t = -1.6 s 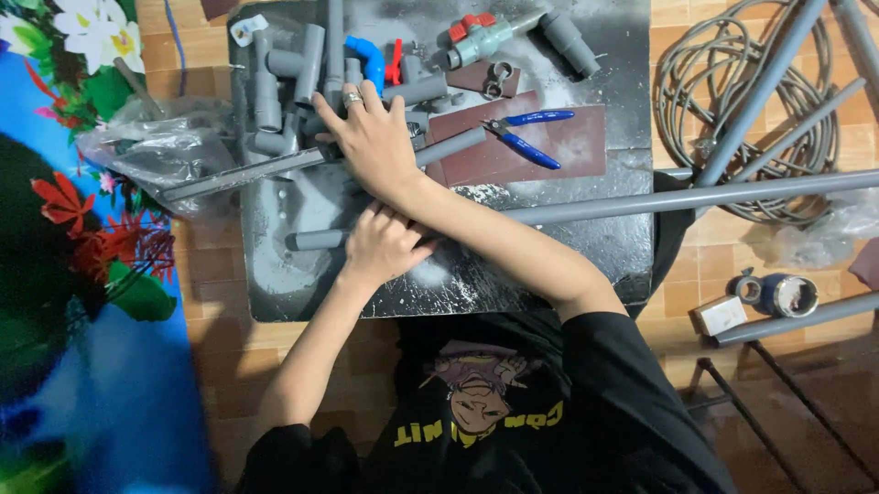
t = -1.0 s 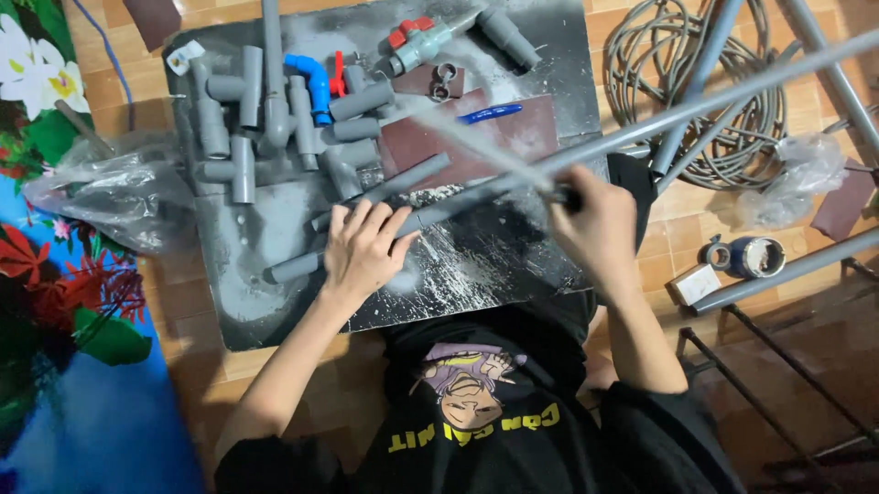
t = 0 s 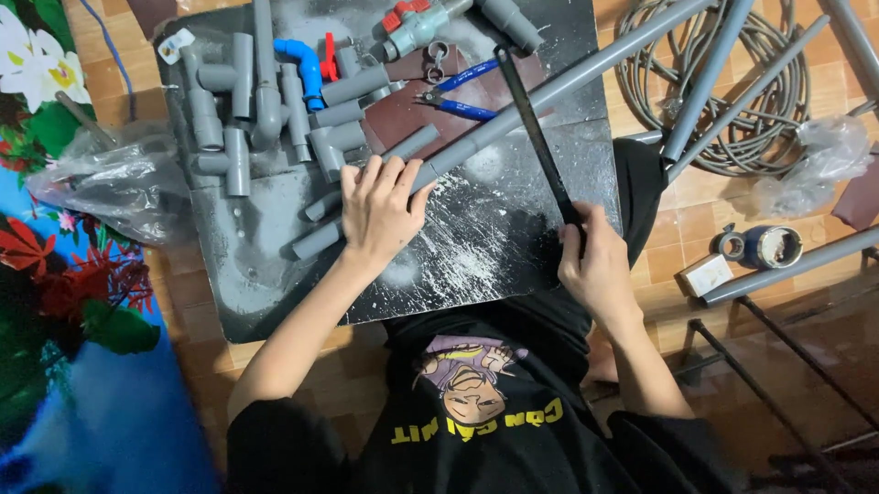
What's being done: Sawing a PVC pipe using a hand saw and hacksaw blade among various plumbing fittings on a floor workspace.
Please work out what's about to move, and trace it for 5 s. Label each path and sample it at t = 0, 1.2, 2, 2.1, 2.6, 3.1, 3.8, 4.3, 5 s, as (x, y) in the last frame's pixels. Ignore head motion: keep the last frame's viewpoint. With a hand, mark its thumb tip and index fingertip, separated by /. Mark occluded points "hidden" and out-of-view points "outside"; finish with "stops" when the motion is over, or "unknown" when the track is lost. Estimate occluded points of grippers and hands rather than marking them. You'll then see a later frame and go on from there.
hand saw with thin blade: (544, 154) (494, 175) (497, 186) (504, 195) (490, 167) (495, 185) (497, 183) (504, 194) (506, 192)
long gray PVC pipe: (505, 122) (533, 123) (532, 128) (532, 127) (524, 132) (531, 132) (525, 138) (530, 134) (516, 140)
left hand: (436, 174)/(417, 160) (462, 183)/(438, 163) (465, 187)/(439, 166) (465, 189)/(439, 168) (467, 189)/(442, 169) stops
right hand: (571, 229)/(569, 208) (533, 236)/(508, 193) (522, 229)/(531, 242) (532, 244)/(543, 256) (512, 209)/(524, 222) (525, 239)/(535, 251) (523, 231)/(538, 246) (536, 238)/(553, 254) (541, 236)/(558, 254)

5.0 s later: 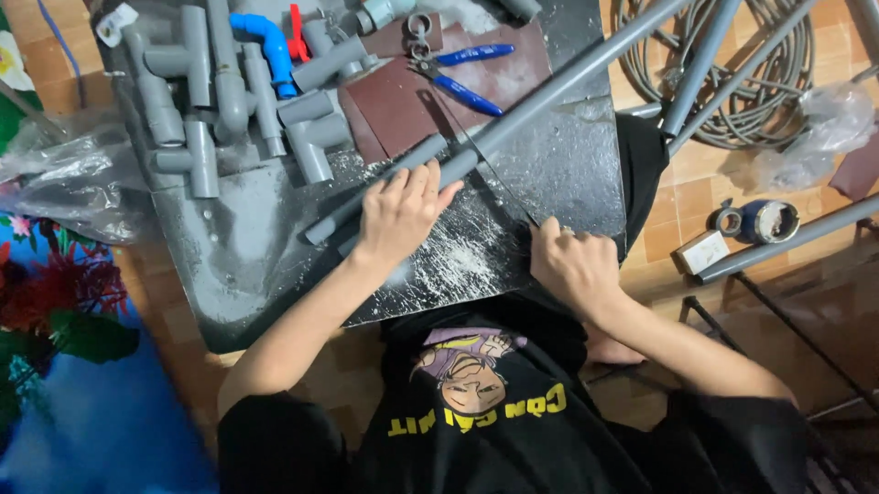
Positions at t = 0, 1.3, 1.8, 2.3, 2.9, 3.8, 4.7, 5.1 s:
hand saw with thin blade: (500, 181) (473, 169) (474, 165) (480, 178) (466, 158) (491, 190) (473, 176) (478, 177)
long gray PVC pipe: (511, 125) (513, 137) (509, 143) (517, 144) (518, 143) (549, 142) (494, 145) (506, 143)
left hand: (460, 183)/(432, 164) (465, 202)/(434, 176) (466, 201)/(436, 172) (466, 205)/(436, 174) (469, 204)/(437, 175) (470, 212)/(441, 178) (455, 198)/(430, 165) (461, 201)/(426, 196)
right hand: (537, 228)/(555, 248) (532, 228)/(496, 185) (530, 228)/(491, 181) (537, 249)/(501, 200) (519, 224)/(485, 175) (551, 264)/(513, 217) (528, 240)/(494, 204) (535, 241)/(499, 202)

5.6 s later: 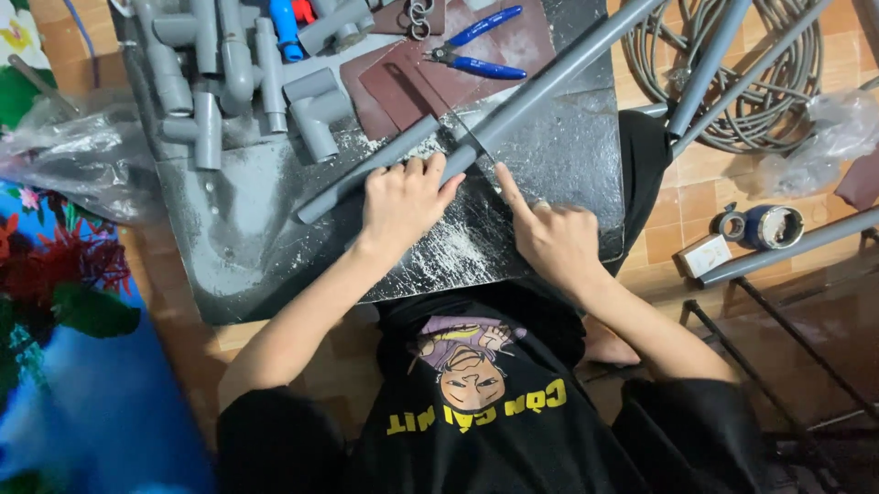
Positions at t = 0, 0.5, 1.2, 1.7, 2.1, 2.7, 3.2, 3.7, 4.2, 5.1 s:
hand saw with thin blade: (475, 140) (497, 161) (479, 132) (494, 153) (501, 160) (473, 123) (496, 155) (500, 158) (471, 127) (495, 162)
long gray PVC pipe: (499, 123) (532, 114) (513, 120) (542, 117) (525, 117) (518, 123) (531, 121) (521, 122) stops
right hand: (532, 207)/(497, 163) (552, 230)/(516, 193) (533, 206)/(502, 168) (546, 221)/(511, 180) (553, 225)/(516, 183) (529, 194)/(499, 148) (547, 227)/(517, 187) (551, 227)/(519, 186) (525, 202)/(495, 156) (552, 236)/(520, 188)

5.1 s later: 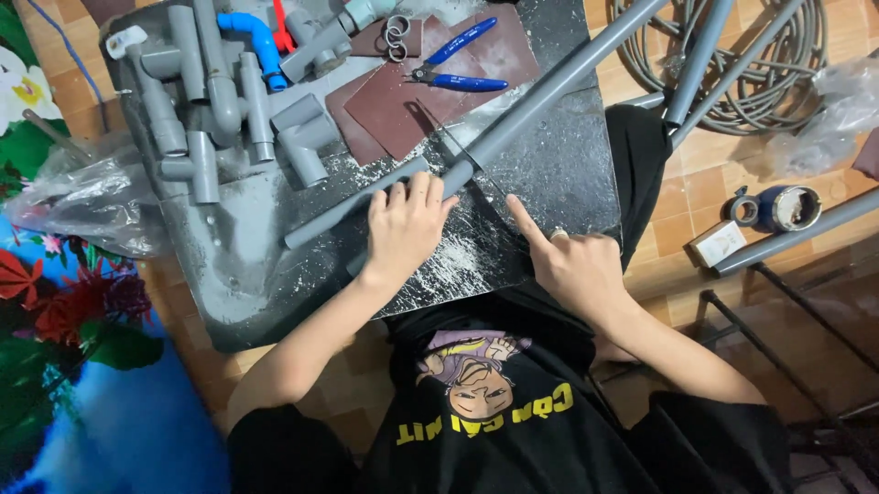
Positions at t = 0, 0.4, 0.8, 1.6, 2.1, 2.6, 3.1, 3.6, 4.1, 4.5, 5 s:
hand saw with thin blade: (483, 172) (479, 165) (487, 173) (460, 147) (489, 173) (497, 187) (479, 166) (486, 170) (468, 149) (472, 152) (493, 177)
long gray PVC pipe: (501, 133) (499, 130) (501, 129) (502, 130) (508, 131) (539, 120) (524, 133) (501, 140) (505, 138) stops
right hand: (547, 241)/(509, 196) (541, 235)/(504, 192) (548, 245)/(511, 201) (524, 212)/(487, 171) (553, 241)/(511, 201) (551, 261)/(517, 219) (538, 228)/(497, 192) (545, 235)/(508, 201) (523, 209)/(487, 173) (528, 220)/(491, 181) (548, 246)/(513, 209)

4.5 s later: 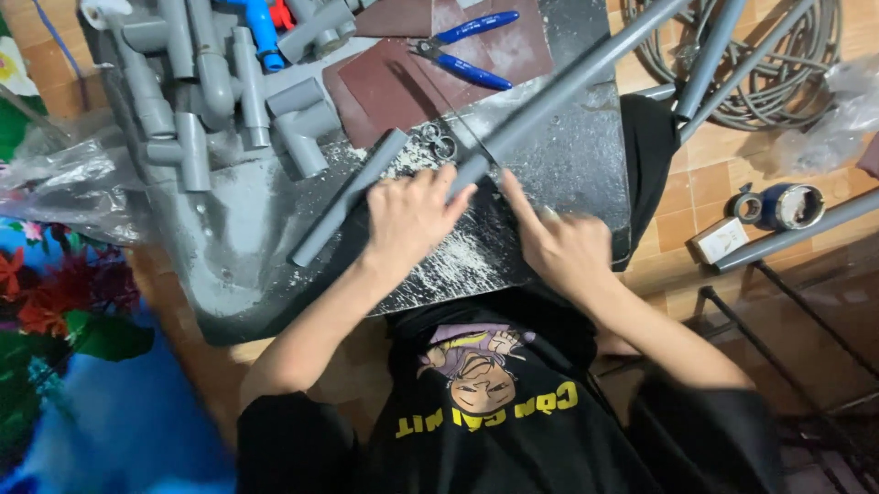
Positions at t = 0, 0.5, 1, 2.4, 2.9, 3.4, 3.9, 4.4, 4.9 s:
hand saw with thin blade: (481, 143) (501, 169) (474, 138) (477, 145) (471, 143) (475, 142) stops
long gray PVC pipe: (519, 128) (515, 123) (501, 134) (515, 123) (514, 122) (530, 107) (632, 60) (660, 47) (621, 63)
left hand: (470, 189)/(443, 178) (467, 181)/(439, 170) (464, 183)/(438, 175) (462, 183)/(426, 168) (450, 188)/(428, 166) (451, 186)/(431, 168) (461, 183)/(425, 155) (458, 173)/(434, 154) (462, 173)/(431, 153)
right hand: (536, 214)/(500, 174) (555, 241)/(521, 202) (525, 208)/(492, 169) (526, 214)/(498, 174) (518, 219)/(491, 171) (526, 217)/(499, 173) (515, 214)/(492, 173) stops

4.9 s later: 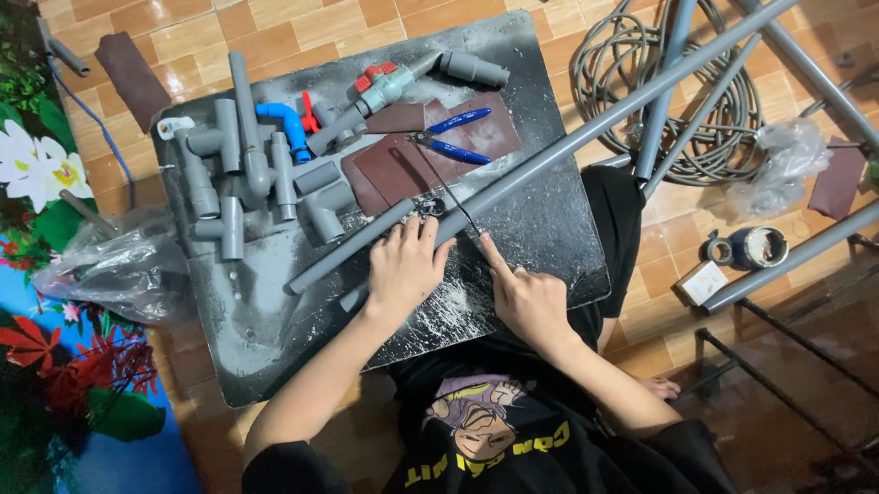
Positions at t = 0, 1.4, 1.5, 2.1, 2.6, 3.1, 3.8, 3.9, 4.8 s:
hand saw with thin blade: (464, 211) (478, 199) (475, 201) (471, 207) (472, 208) (479, 225) (470, 213) (475, 225) (464, 211)
right hand: (499, 269)/(478, 234) (510, 271)/(500, 228) (509, 270)/(496, 229) (510, 271)/(489, 231) (504, 271)/(484, 231) (519, 293)/(492, 252) (511, 280)/(485, 239) (518, 289)/(493, 250) (507, 273)/(478, 234)

